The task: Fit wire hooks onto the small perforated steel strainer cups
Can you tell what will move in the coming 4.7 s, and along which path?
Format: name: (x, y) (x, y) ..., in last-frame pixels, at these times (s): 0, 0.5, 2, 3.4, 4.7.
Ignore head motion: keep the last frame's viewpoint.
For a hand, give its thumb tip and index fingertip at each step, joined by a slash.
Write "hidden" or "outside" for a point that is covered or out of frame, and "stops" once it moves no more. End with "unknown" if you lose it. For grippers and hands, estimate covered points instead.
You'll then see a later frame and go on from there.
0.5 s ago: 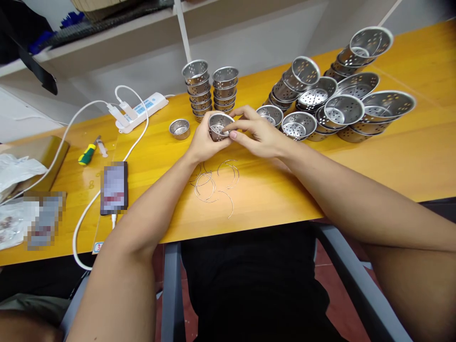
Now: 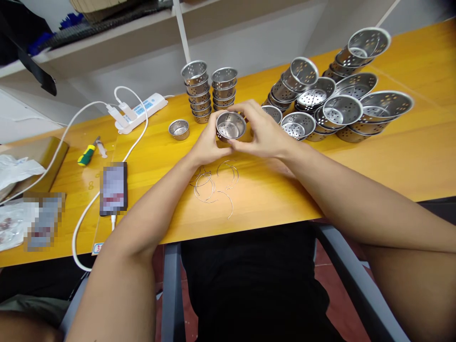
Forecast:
perforated steel strainer cup: (230, 126) (267, 115) (272, 110) stops
perforated steel strainer cup: (179, 129) (179, 129) hidden (207, 120) (208, 115)
thin curved wire hook: hidden hidden (222, 169) (215, 164) (228, 142)
left hand: (240, 148)/(229, 111) (214, 122)/(200, 102) unknown
right hand: (225, 143)/(221, 110) (256, 133)/(263, 106) (226, 174)/(220, 168) (220, 164)/(220, 165) (225, 148)/(227, 142)

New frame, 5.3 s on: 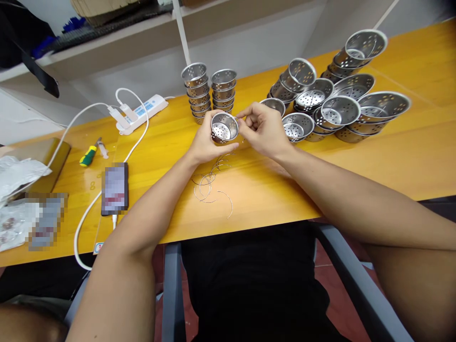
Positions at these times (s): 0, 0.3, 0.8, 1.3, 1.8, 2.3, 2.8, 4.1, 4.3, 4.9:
perforated steel strainer cup: (224, 128) (226, 130) (221, 130) (222, 129) (220, 127) (219, 125) (225, 126) (298, 119) stops
thin curved wire hook: (239, 126) (235, 125) (232, 127) (229, 127) (227, 126) (225, 123) (226, 123) hidden hidden hidden
left hand: (238, 149)/(225, 113) (242, 152)/(228, 116) (235, 140)/(227, 120) (235, 145)/(228, 118) (232, 143)/(225, 116) (230, 140)/(221, 111) (239, 142)/(228, 111) (210, 124)/(194, 110) stops
right hand: (228, 124)/(237, 122) (229, 122)/(236, 123) (230, 125)/(231, 127) (224, 139)/(233, 130) (226, 137)/(230, 127) (227, 133)/(226, 131) (221, 148)/(218, 131) (284, 119)/(284, 92) (248, 93)/(248, 47) (212, 106)/(226, 80)

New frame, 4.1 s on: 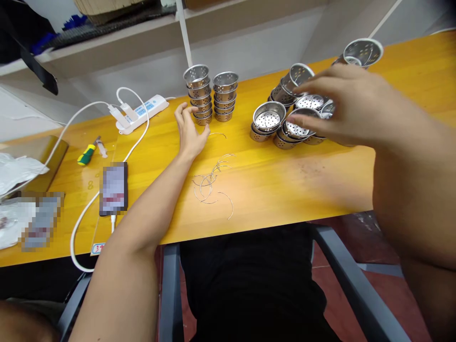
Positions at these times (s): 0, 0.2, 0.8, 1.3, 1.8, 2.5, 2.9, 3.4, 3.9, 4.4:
perforated steel strainer cup: (226, 82) (226, 82) (223, 82) (214, 97) (223, 122) (231, 123) (208, 148) stops
perforated steel strainer cup: hidden hidden hidden (209, 108) (212, 127) (204, 119) (185, 112) (190, 114) (193, 114) (196, 115)
left hand: (212, 125)/(196, 111) (211, 125)/(194, 111) (208, 126)/(193, 112) (222, 134)/(202, 100) (223, 141)/(219, 114) (213, 132)/(202, 111) (198, 118)/(178, 102) (204, 123)/(185, 104) (205, 123)/(186, 104) (209, 124)/(191, 104)
right hand: (285, 122)/(285, 95) (250, 95)/(251, 51) (214, 107)/(228, 82) (203, 125)/(213, 91) (212, 133)/(215, 112) (216, 147)/(211, 108) (204, 161)/(201, 140) (224, 173)/(219, 159) (228, 168)/(227, 170) (226, 163)/(224, 164)

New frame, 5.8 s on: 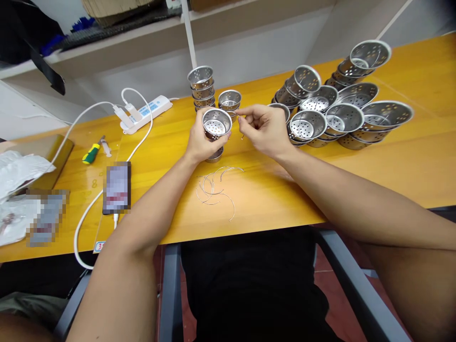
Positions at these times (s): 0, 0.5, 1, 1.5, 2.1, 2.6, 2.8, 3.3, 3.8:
perforated steel strainer cup: (217, 123) (224, 129) (221, 128) (223, 128) (223, 129) (223, 127) (223, 128) (219, 123) (219, 122)
thin curved wire hook: (238, 122) (236, 124) (235, 127) (230, 128) (229, 128) (229, 128) (229, 127) (225, 120) (225, 121)
left hand: (228, 138)/(215, 109) (236, 146)/(225, 112) (237, 143)/(226, 113) (237, 144)/(228, 117) (237, 144)/(228, 117) (238, 144)/(228, 117) (236, 145)/(228, 115) (230, 135)/(216, 103) (232, 134)/(218, 102)
right hand: (230, 122)/(230, 120) (229, 125)/(230, 124) (230, 129)/(228, 128) (226, 139)/(236, 130) (222, 138)/(234, 132) (222, 137)/(233, 132) (222, 138)/(232, 133) (233, 130)/(222, 120) (226, 135)/(218, 126)

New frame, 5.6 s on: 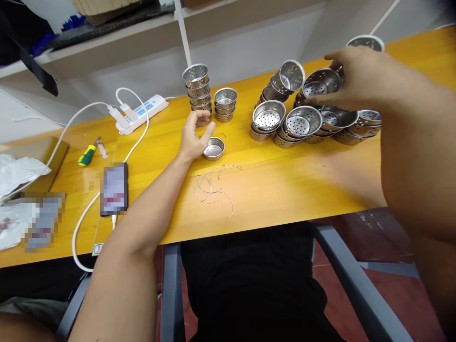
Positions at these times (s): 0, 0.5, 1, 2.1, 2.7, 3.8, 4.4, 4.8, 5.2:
perforated steel strainer cup: (214, 148) (214, 148) (212, 135) (210, 126) (211, 124) (219, 122) (220, 125) (224, 121) (221, 128)
thin curved wire hook: (230, 167) (230, 167) (226, 168) (225, 153) (233, 130) (239, 122) stops
left hand: (214, 125)/(209, 115) (217, 131)/(211, 122) (222, 148)/(214, 121) (222, 139)/(208, 113) (225, 139)/(210, 115) (228, 139)/(217, 109) (231, 143)/(218, 115) (229, 139)/(220, 109) (234, 143)/(222, 114)
right hand: (302, 108)/(322, 58) (319, 63)/(316, 45) (233, 166)/(231, 169) (220, 156)/(220, 156) (226, 131)/(227, 128) (234, 117)/(236, 117) stops

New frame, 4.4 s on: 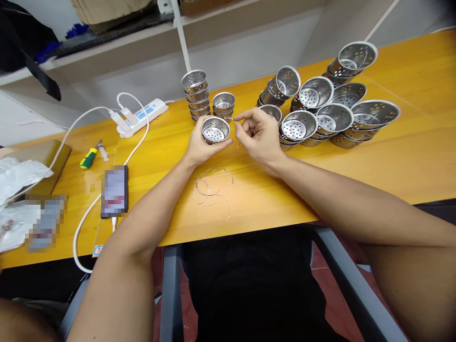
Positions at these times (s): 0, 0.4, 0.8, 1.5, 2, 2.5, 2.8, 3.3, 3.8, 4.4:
perforated steel strainer cup: (215, 131) (220, 127) (218, 134) (221, 133) (225, 134) (222, 136) (220, 135) (221, 134) (220, 133) (216, 130)
thin curved wire hook: (234, 128) (236, 127) (234, 128) (232, 130) (234, 129) (232, 134) (227, 131) (226, 133) (226, 128) (220, 127)
left hand: (229, 146)/(216, 119) (227, 142)/(218, 113) (231, 146)/(220, 118) (232, 148)/(224, 122) (238, 155)/(227, 121) (235, 150)/(228, 127) (232, 151)/(226, 125) (234, 149)/(227, 126) (232, 147)/(225, 123) (226, 144)/(218, 116)
right hand: (228, 123)/(235, 123) (229, 122)/(234, 122) (228, 124)/(233, 123) (225, 130)/(231, 131) (229, 129)/(231, 128) (227, 131)/(230, 135) (225, 138)/(231, 131) (223, 144)/(231, 136) (223, 136)/(227, 131) (221, 142)/(220, 137)

